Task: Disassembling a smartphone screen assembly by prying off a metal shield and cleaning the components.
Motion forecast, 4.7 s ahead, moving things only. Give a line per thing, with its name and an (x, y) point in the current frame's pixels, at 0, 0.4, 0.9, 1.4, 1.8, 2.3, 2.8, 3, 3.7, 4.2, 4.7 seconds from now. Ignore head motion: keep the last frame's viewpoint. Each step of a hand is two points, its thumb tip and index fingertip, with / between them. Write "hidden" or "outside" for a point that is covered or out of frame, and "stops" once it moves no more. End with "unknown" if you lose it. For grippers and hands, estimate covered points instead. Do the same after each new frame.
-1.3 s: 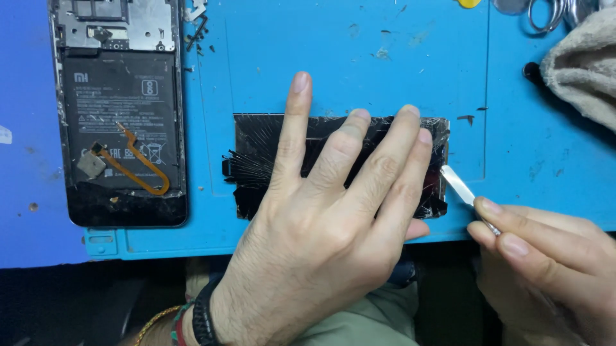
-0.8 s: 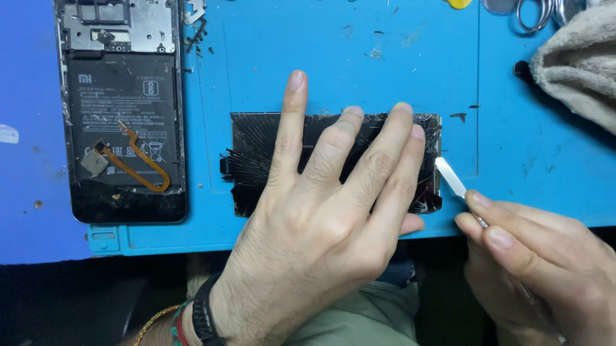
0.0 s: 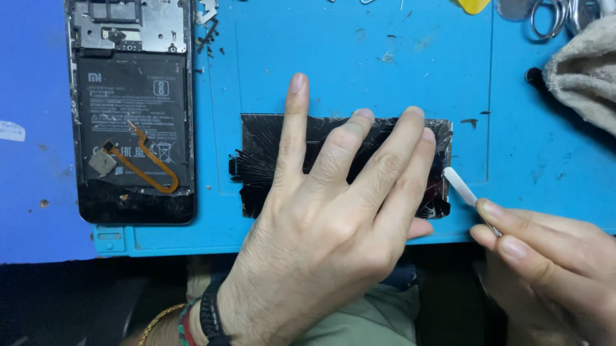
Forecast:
metal scalpel-like pry tool: (476, 205) (477, 199) (478, 204) (479, 196) (480, 197) (472, 202) (479, 199) (479, 202) (470, 211) (484, 219) (473, 225)
left hand: (449, 220)/(426, 134) (456, 215)/(426, 132) (449, 212)/(422, 131) (457, 210)/(425, 132) (450, 212)/(427, 133) (449, 217)/(425, 134) (457, 225)/(424, 137) (456, 220)/(427, 136) (444, 222)/(422, 137) (450, 228)/(424, 141) (449, 224)/(420, 137)
right hand: (508, 283)/(490, 228) (512, 261)/(483, 217) (517, 282)/(496, 230) (505, 256)/(485, 208) (517, 255)/(489, 206) (508, 301)/(496, 231) (503, 307)/(502, 231) (508, 254)/(483, 214) (511, 305)/(491, 238) (501, 319)/(525, 253) (482, 276)/(507, 246)

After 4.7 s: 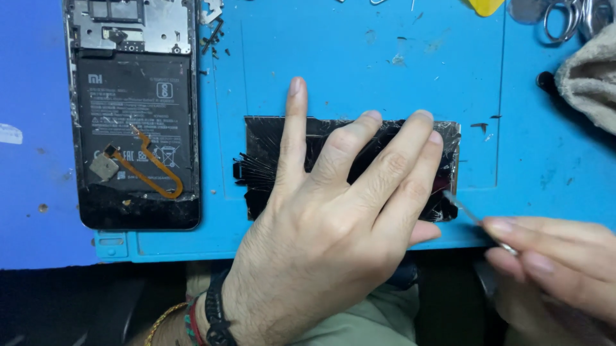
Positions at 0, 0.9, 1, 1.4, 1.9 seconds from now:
metal scalpel-like pry tool: (480, 225) (482, 203) (508, 185) (503, 195) (492, 210)
left hand: (460, 225)/(431, 134) (450, 225)/(436, 139) (449, 225)/(435, 138) (450, 226)/(433, 138) (458, 237)/(435, 147)
right hand: (488, 276)/(515, 246) (491, 234)/(518, 234) (510, 218)/(542, 233) (507, 217)/(541, 237) (500, 289)/(525, 242)

